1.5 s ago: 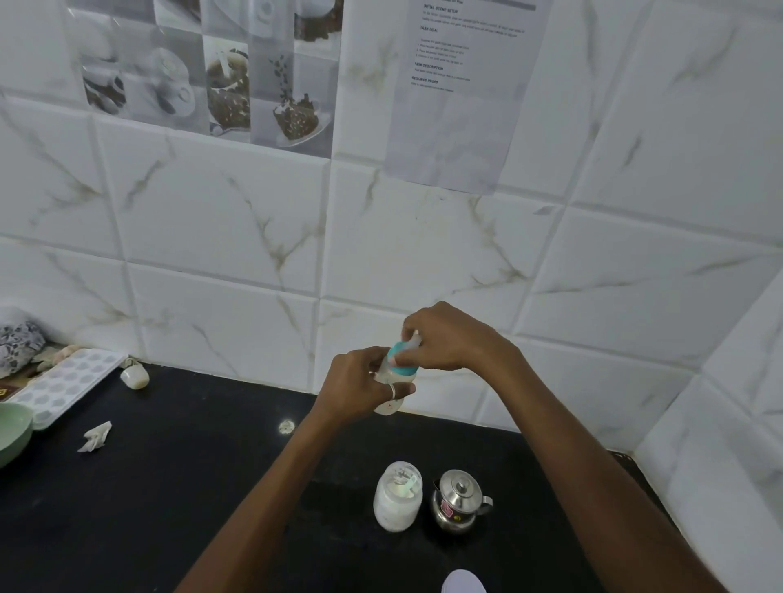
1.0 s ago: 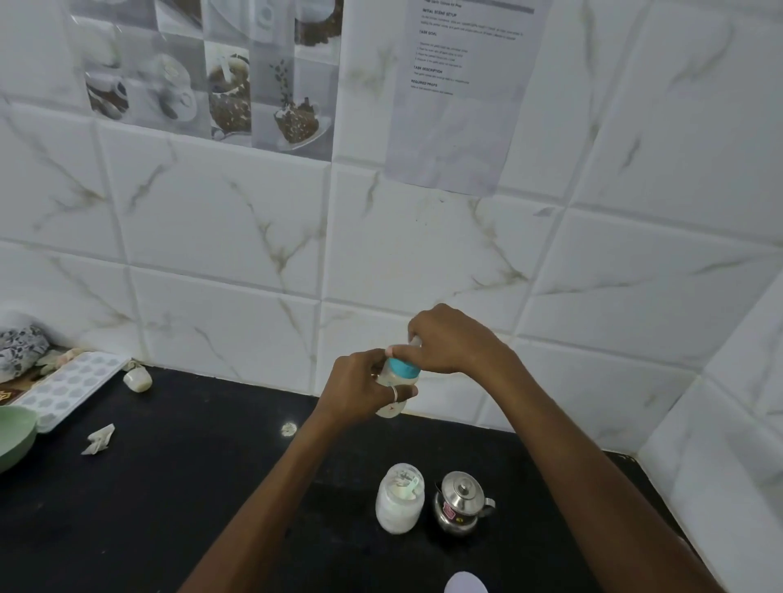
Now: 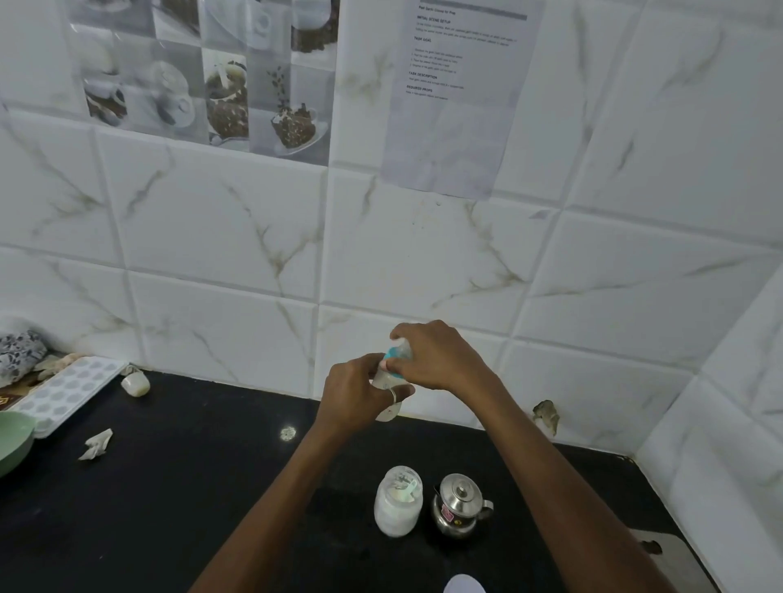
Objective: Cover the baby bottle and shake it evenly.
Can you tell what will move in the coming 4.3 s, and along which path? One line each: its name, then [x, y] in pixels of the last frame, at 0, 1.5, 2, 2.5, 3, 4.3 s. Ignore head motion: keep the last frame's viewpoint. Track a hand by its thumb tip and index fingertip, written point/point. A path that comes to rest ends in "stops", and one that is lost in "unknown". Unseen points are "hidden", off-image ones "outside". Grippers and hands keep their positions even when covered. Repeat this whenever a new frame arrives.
baby bottle with blue cap: [393, 380] [459, 287] [433, 292] [475, 260] [480, 257] [503, 250]
left hand: [413, 385]/[390, 360] [381, 304]/[383, 305] [376, 307]/[376, 307] [383, 309]/[378, 307] [385, 314]/[378, 310] [386, 307]/[380, 302]
right hand: [383, 360]/[393, 331] [470, 265]/[471, 266] [442, 261]/[433, 266] [499, 241]/[476, 237] [498, 241]/[477, 238] [530, 236]/[503, 233]

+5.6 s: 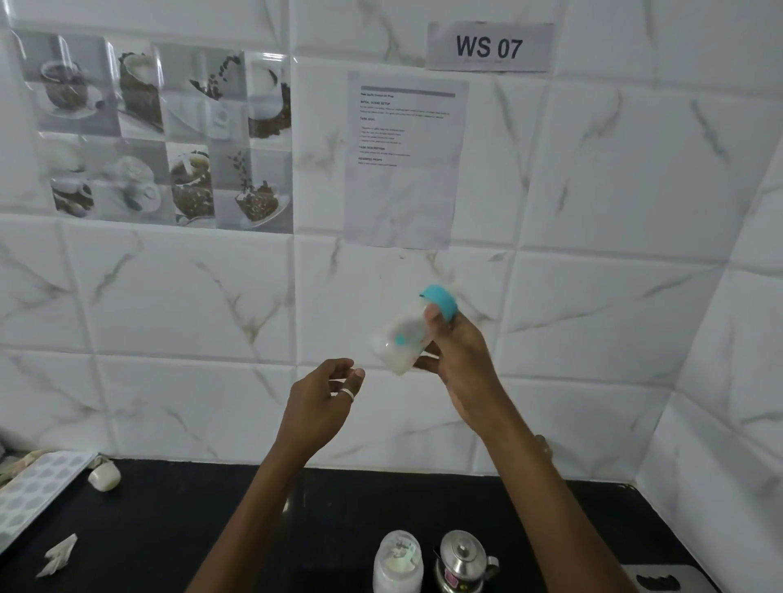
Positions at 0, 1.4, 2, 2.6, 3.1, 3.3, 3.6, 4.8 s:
baby bottle with blue cap: [412, 331] [427, 341] [488, 316] [442, 342] [487, 312] [444, 330] [421, 348] [463, 319]
right hand: [431, 308]/[422, 303] [444, 316]/[435, 312] [502, 303]/[480, 300] [463, 319]/[444, 315] [503, 299]/[480, 294] [469, 309]/[452, 303] [442, 324]/[430, 317] [480, 306]/[458, 301]

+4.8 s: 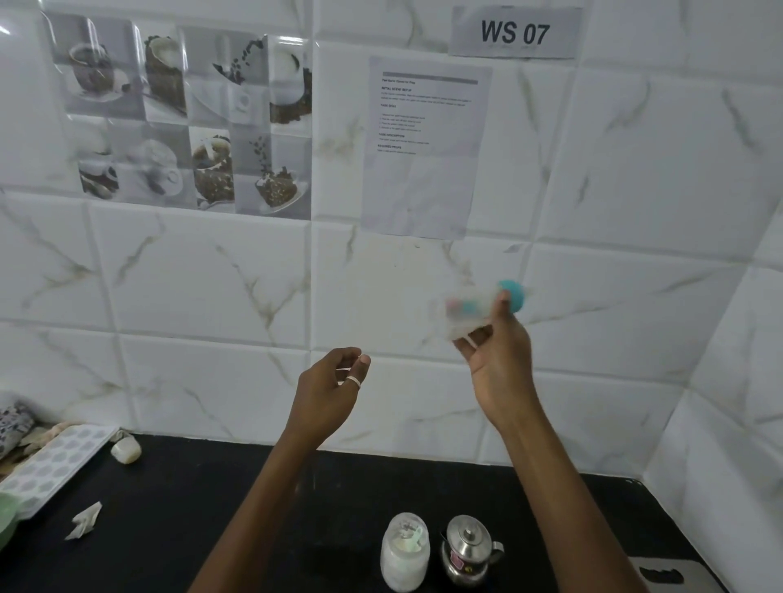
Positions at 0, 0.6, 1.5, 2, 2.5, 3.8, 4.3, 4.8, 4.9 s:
baby bottle with blue cap: [480, 308] [490, 306] [423, 337] [483, 303] [426, 345] [436, 344] [470, 324] [441, 337] [433, 347]
right hand: [498, 295]/[475, 290] [514, 294]/[490, 290] [445, 315]/[432, 308] [499, 295]/[481, 289] [443, 322]/[434, 314] [454, 323]/[444, 315] [492, 308]/[475, 299] [458, 318]/[447, 310] [448, 326]/[439, 316]

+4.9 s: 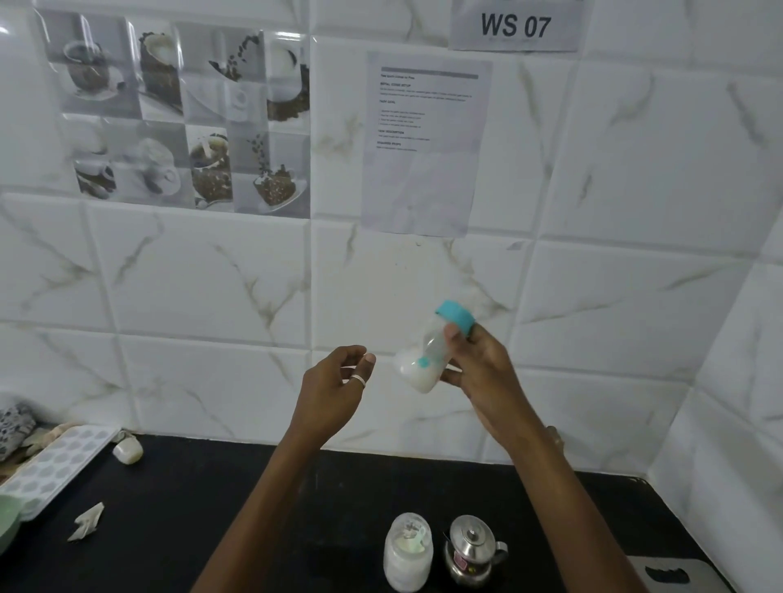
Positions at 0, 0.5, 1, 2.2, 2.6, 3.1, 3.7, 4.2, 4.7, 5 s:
baby bottle with blue cap: [434, 347] [481, 309] [416, 349] [417, 362] [396, 375] [353, 423] [326, 496] [326, 539] stops
left hand: [368, 353]/[365, 349] [365, 355]/[362, 351] [364, 354]/[361, 350] [363, 359]/[359, 353] [367, 367]/[368, 354] [344, 437]/[345, 397] [323, 515]/[326, 475] [323, 555]/[325, 519] [323, 557]/[323, 519] [317, 582]/[299, 521]
right hand: [450, 326]/[440, 316] [497, 295]/[478, 289] [431, 328]/[426, 319] [429, 343]/[425, 330] [392, 359]/[405, 340] [341, 415]/[359, 391] [315, 501]/[332, 472] [315, 550]/[332, 518] [317, 552]/[333, 517] [313, 564]/[349, 519]

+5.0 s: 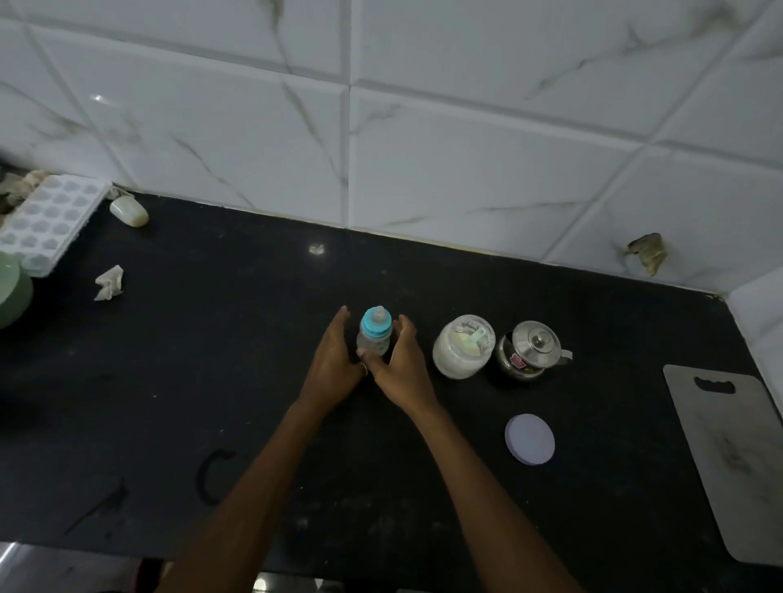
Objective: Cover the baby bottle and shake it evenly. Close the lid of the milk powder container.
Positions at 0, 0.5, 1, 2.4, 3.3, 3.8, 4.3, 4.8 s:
round lavender lid: [530, 439] [530, 439] [536, 442] [546, 353] [475, 325] [471, 329] [470, 338] [466, 331]
left hand: [366, 364]/[343, 309] [420, 405]/[397, 361] [502, 434]/[479, 388] [483, 398]/[455, 339] [490, 376]/[459, 318] [484, 371]/[455, 318] [462, 365]/[457, 332] [474, 369]/[453, 320]
right hand: [363, 353]/[400, 314] [430, 397]/[440, 372] [523, 446]/[532, 414] [522, 372]/[544, 323] [484, 352]/[462, 296] [481, 353]/[455, 303] [475, 361]/[451, 317] [454, 346]/[467, 308]

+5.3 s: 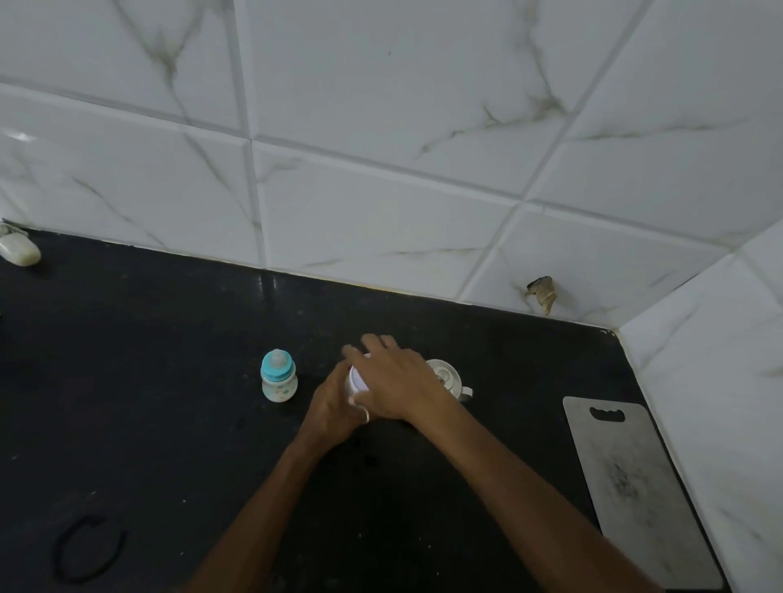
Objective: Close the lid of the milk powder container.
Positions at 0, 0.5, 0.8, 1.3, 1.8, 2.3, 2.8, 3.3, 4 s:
right hand: [352, 393]/[347, 343] [353, 383]/[364, 352] [346, 371]/[380, 349] [385, 401]/[350, 367] [347, 380]/[378, 346] [382, 400]/[349, 364] [364, 398]/[358, 358] [353, 390]/[364, 353] [350, 387]/[363, 350]

